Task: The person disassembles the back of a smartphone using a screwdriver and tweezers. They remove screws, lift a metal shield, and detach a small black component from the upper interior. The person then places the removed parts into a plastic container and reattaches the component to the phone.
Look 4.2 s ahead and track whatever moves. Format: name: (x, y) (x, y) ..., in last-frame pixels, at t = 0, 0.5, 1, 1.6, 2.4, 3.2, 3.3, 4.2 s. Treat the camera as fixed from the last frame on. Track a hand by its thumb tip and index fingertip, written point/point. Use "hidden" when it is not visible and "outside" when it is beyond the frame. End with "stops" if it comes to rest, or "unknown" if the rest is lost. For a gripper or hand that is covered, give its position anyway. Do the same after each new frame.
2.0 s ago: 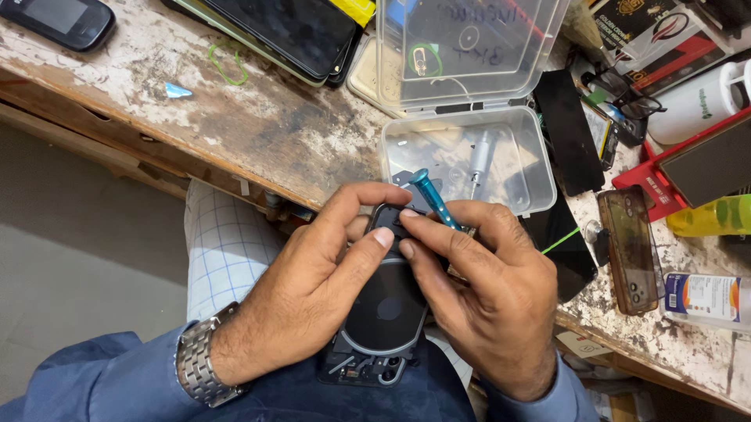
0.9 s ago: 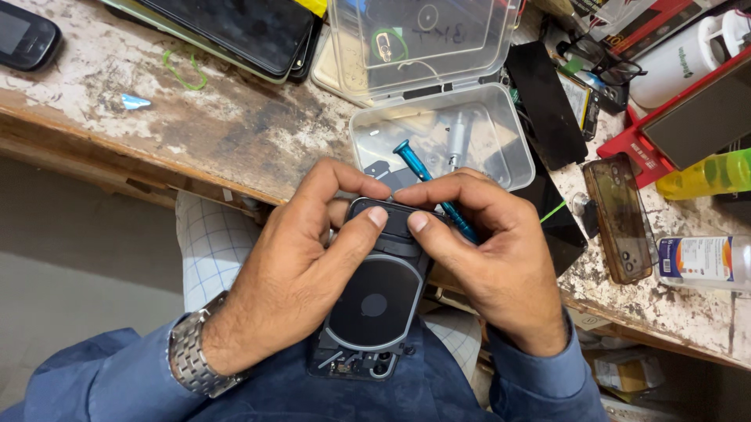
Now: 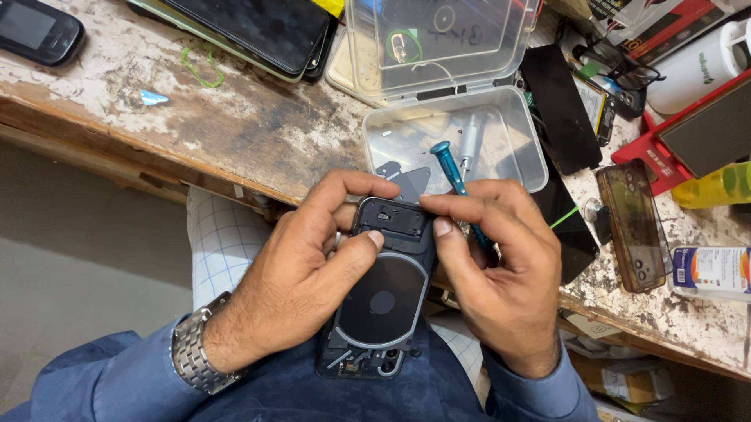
opened black smartphone: (379, 291) (378, 290) (380, 290) (384, 290) (384, 290) (397, 287) stops
blue precision screwdriver: (461, 192) (453, 198) (441, 196) (441, 204) (439, 209) (453, 199) stops
small black cover plate: (393, 218) (391, 217) (390, 215) (393, 213) (396, 216) (408, 225) (409, 214) (412, 221)
left hand: (370, 239)/(390, 189) (370, 244)/(390, 191) (370, 231)/(397, 189) (373, 234)/(396, 189) (384, 243)/(378, 215) (379, 227)/(374, 219) (377, 212)/(371, 208) (392, 217)/(366, 221)
right hand: (444, 223)/(435, 201) (416, 240)/(427, 202) (414, 237)/(418, 201) (419, 238)/(420, 204) (412, 234)/(418, 207) (451, 229)/(440, 207) stops

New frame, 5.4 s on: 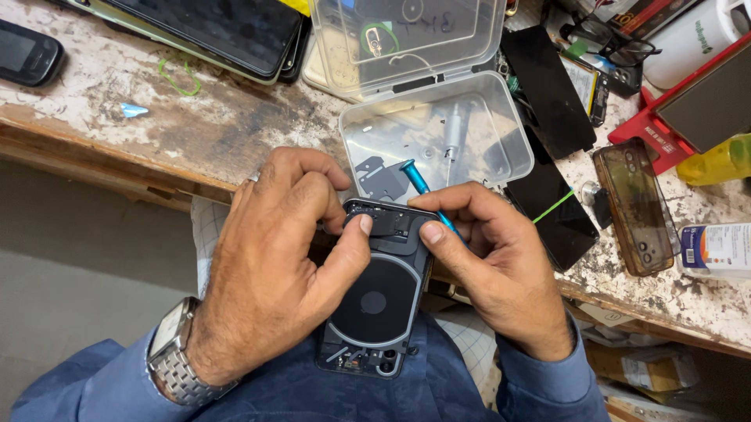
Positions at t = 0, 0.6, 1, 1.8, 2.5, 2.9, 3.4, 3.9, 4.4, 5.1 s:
blue precision screwdriver: (429, 199) (438, 198) (438, 198) (437, 200) (437, 198) (438, 198) (436, 195) (436, 202) (414, 192) (405, 191)
small black cover plate: (381, 223) (385, 225) (387, 227) (391, 231) (390, 224) (392, 222) (392, 226) (390, 250) (393, 258) (393, 262)
left hand: (360, 229)/(331, 225) (359, 222)/(335, 233) (366, 228)/(335, 235) (365, 232)/(345, 238) (365, 223)/(343, 229) (369, 224)/(351, 227) (363, 224)/(351, 229) (373, 258)/(354, 267) (378, 266)/(351, 270) (383, 268)/(357, 272)
right hand: (428, 229)/(416, 207) (429, 227)/(423, 202) (431, 229)/(426, 204) (434, 232)/(426, 207) (436, 228)/(427, 206) (437, 228)/(426, 206) (439, 222)/(426, 203) (439, 228)/(427, 219) (425, 241)/(419, 225) (421, 246)/(425, 228)

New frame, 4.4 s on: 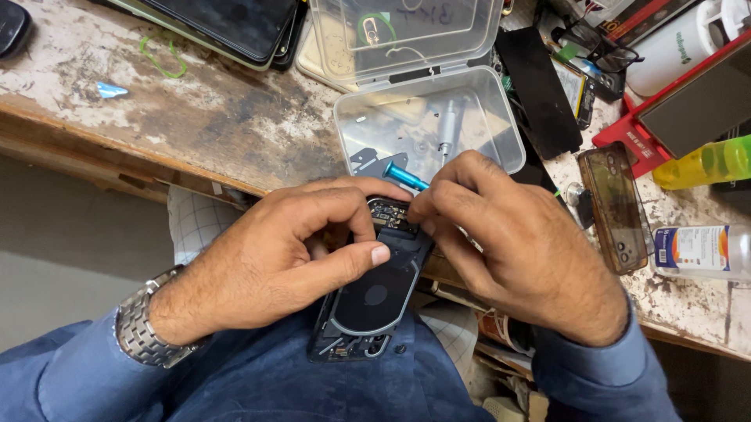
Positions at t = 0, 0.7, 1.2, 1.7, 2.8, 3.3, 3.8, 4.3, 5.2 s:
blue precision screwdriver: (417, 183) (410, 181) (494, 181) (455, 202) (431, 196) (425, 194) (586, 182) (496, 187) (484, 179)
clear plastic container with hinged lid: (426, 114) (426, 114) (426, 114) (426, 114) (426, 114) (426, 114) (426, 114) (426, 114) (405, 120)
small black cover plate: (394, 247) (395, 251) (388, 245) (394, 252) (410, 261) (413, 263) (385, 253) (377, 243) (364, 237)
left hand: (380, 255)/(351, 259) (386, 257)/(357, 260) (366, 250)/(350, 259) (371, 251)/(356, 259) (393, 266)/(368, 266) (396, 271)/(366, 271) (353, 257)/(341, 262) (350, 249)/(342, 254) (334, 242)/(327, 245)
right hand: (426, 232)/(421, 216) (423, 236)/(428, 218) (485, 210)/(474, 195) (451, 237)/(440, 212) (444, 249)/(439, 227) (437, 247)/(440, 226) (591, 212)/(581, 200) (495, 222)/(491, 200) (453, 196)/(462, 174)

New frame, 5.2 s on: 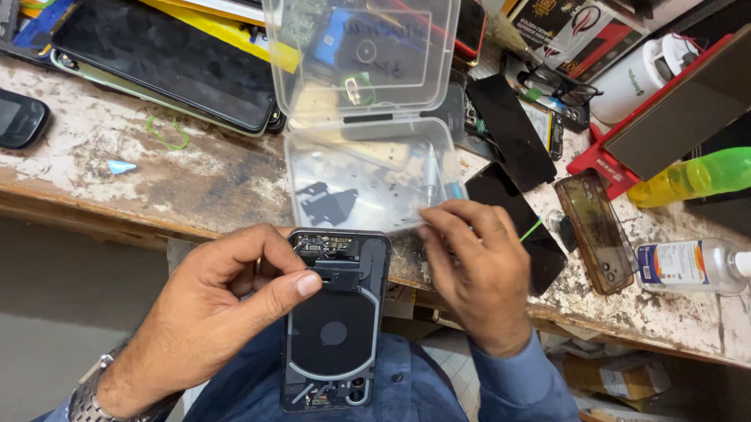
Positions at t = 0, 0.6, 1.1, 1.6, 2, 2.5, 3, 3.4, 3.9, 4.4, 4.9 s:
opened black smartphone: (334, 320) (338, 319) (344, 323) (341, 321) (339, 322) (339, 326) (354, 333) (341, 321) (325, 320) stops
black tweezers: hidden hidden hidden (456, 175) (517, 249) (514, 263) (536, 197) (519, 312) (423, 316) (408, 332) (375, 334)
clear plastic container with hinged lid: (371, 159) (327, 145) stops
small black cover plate: (336, 278) (338, 278) (348, 284) (346, 289) (345, 290) (350, 290) (380, 300) (357, 282) (333, 280) stops
left hand: (305, 285)/(299, 288) (309, 284)/(305, 285) (321, 290)/(314, 293) (319, 293)/(309, 299) (318, 295)/(311, 300) (328, 300)/(319, 302) (367, 306)/(346, 309) (334, 289)/(322, 295) (313, 284)/(301, 293) (318, 286)/(304, 295) (307, 288)/(303, 294)
right hand: (421, 229)/(426, 208) (430, 231)/(450, 199) (421, 210)/(436, 170) (474, 210)/(480, 183) (533, 248)/(522, 219) (519, 271)/(502, 267) (518, 211)/(514, 192) (481, 314)/(476, 280) (410, 311)/(409, 283) (385, 309)/(377, 289) (357, 318)/(349, 305)

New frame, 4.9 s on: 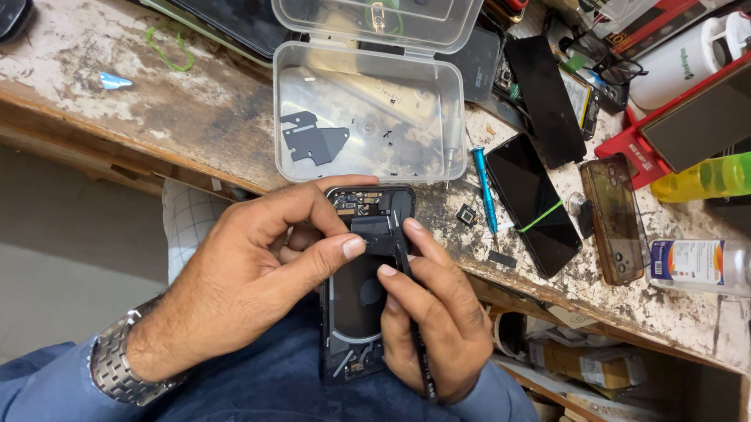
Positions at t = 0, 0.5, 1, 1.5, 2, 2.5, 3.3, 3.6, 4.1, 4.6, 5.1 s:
opened black smartphone: (363, 281) (363, 277) (368, 279) (367, 284) (361, 280) (363, 280) (360, 277) (358, 278) (363, 283) (369, 284) (377, 287)
black tweezers: (410, 302) (398, 282) (456, 289) (414, 288) (395, 275) (395, 275) (395, 280) (404, 285) (408, 286) (419, 293) (532, 264)
small black cover plate: (374, 243) (375, 240) (378, 243) (376, 244) (373, 243) (377, 243) (375, 242) (367, 240) (373, 248) (378, 248) (387, 251)
left hand: (348, 246)/(340, 252) (352, 244)/(344, 250) (353, 249)/(342, 254) (349, 249)/(342, 254) (350, 250)/(340, 255) (357, 248)/(344, 254) (352, 245)/(340, 251) (343, 240)/(334, 246) (354, 251)/(334, 254) (362, 248)/(333, 254) (369, 254)/(343, 257)
right hand: (390, 284)/(386, 270) (382, 284)/(373, 266) (432, 275)/(428, 259) (391, 290)/(393, 278) (388, 291)/(377, 272) (393, 290)/(378, 269) (396, 292)/(377, 274) (388, 300)/(385, 285) (394, 299)/(388, 288) (407, 309)/(404, 293) (504, 268)/(507, 245)

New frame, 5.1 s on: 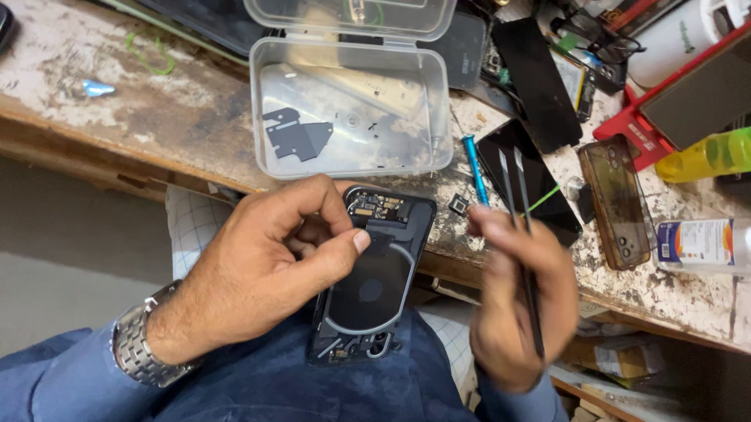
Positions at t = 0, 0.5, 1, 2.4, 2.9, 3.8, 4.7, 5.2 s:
black tweezers: (526, 246) (483, 215) (484, 215) (469, 219) (469, 213) (469, 212) (531, 165) (515, 150)
small black cover plate: (379, 240) (390, 236) (391, 210) (384, 214) (385, 209) (392, 214) stops
left hand: (360, 244)/(336, 248) (369, 239)/(344, 243) (364, 209)/(341, 214) (372, 213)/(329, 212) (373, 210)/(336, 212) (381, 214)/(344, 213) stops
right hand: (498, 251)/(499, 228) (429, 217)/(452, 197) (434, 220)/(453, 203) (420, 224)/(439, 207) (421, 220)/(439, 205) (423, 217)/(438, 200) (505, 163)/(499, 146) (485, 174)/(476, 167)

